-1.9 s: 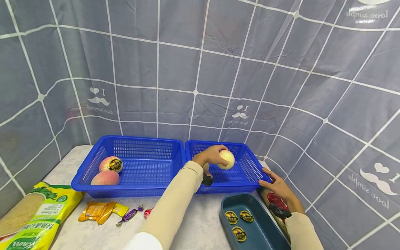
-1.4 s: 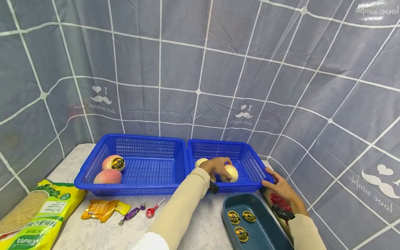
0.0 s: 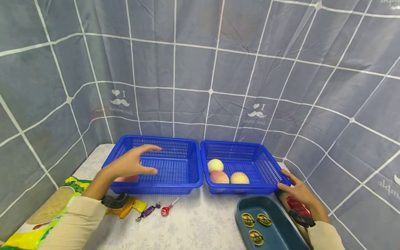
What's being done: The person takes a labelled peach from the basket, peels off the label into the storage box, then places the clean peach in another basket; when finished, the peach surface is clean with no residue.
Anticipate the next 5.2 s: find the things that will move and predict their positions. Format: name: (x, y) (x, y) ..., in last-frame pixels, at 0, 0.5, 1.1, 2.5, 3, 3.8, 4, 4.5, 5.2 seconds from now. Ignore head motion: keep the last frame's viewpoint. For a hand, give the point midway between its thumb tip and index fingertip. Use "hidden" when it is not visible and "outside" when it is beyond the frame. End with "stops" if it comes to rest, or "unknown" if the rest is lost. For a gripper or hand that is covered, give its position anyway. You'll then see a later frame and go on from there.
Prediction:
yellow peach with red blush: (131, 163) (131, 163) (131, 163) (149, 158) (178, 192) (202, 220) stops
black and gold sticker label: (135, 163) (135, 163) (135, 163) (149, 157) (181, 191) (205, 213) (206, 219) (207, 214) (205, 214)
left hand: (157, 161) (106, 176) (106, 177) (104, 176) (105, 176) (105, 175) (110, 168) (193, 217) (200, 220)
right hand: (279, 178) (241, 151) (154, 154) (144, 159) (174, 192) (198, 213) (201, 215) (203, 211) (206, 211)

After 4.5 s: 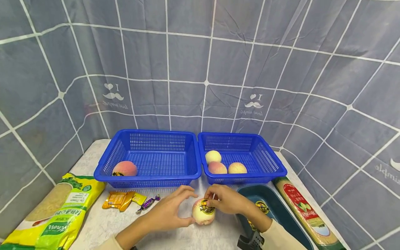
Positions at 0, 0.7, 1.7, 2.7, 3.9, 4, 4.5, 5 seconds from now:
yellow peach with red blush: (204, 212) (203, 211) (202, 210) (202, 210) (221, 178) (226, 167) (240, 138) (236, 151)
black and gold sticker label: (207, 206) (205, 207) (268, 220) (270, 224) stops
left hand: (193, 210) (200, 212) (200, 211) (199, 211) (218, 178) (223, 168) (237, 136) (233, 151)
right hand: (203, 204) (206, 203) (269, 217) (260, 207) (277, 169) stops

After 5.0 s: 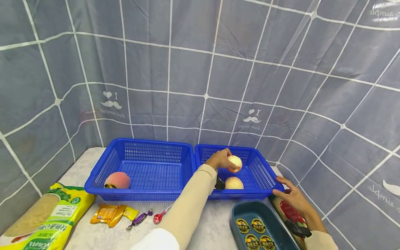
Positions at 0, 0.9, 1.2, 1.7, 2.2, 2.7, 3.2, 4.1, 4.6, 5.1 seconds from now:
yellow peach with red blush: (234, 164) (227, 172) stops
pink and yellow peach: (118, 181) (118, 181) (118, 181) (118, 181) (118, 181) (118, 181) (119, 181) (124, 175) (170, 186) (195, 232)
black and gold sticker label: (110, 186) (110, 186) (110, 186) (110, 186) (110, 186) (110, 186) (112, 185) (115, 178) (165, 189) (189, 236)
left hand: (231, 164) (217, 161) (191, 155) (111, 168) (92, 185) stops
right hand: (273, 185) (274, 185) (274, 184) (240, 169) (171, 156) (119, 169) (114, 180) (121, 173) (168, 183) (193, 227)

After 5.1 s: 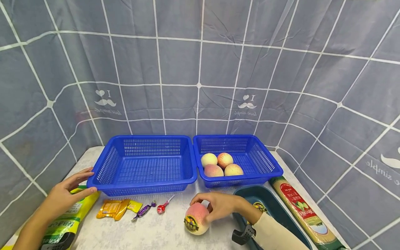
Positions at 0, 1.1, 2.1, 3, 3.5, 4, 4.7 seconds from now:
pink and yellow peach: (198, 219) (205, 210) (204, 209) (204, 208) (204, 208) (219, 194) (248, 155)
black and gold sticker label: (191, 224) (206, 206) (244, 208) (264, 240) stops
left hand: (92, 180) (201, 209) (205, 209) (204, 208) (205, 208) (219, 194) (249, 153)
right hand: (196, 215) (209, 201) (244, 203) (264, 235) (264, 170) (271, 167) (272, 168)

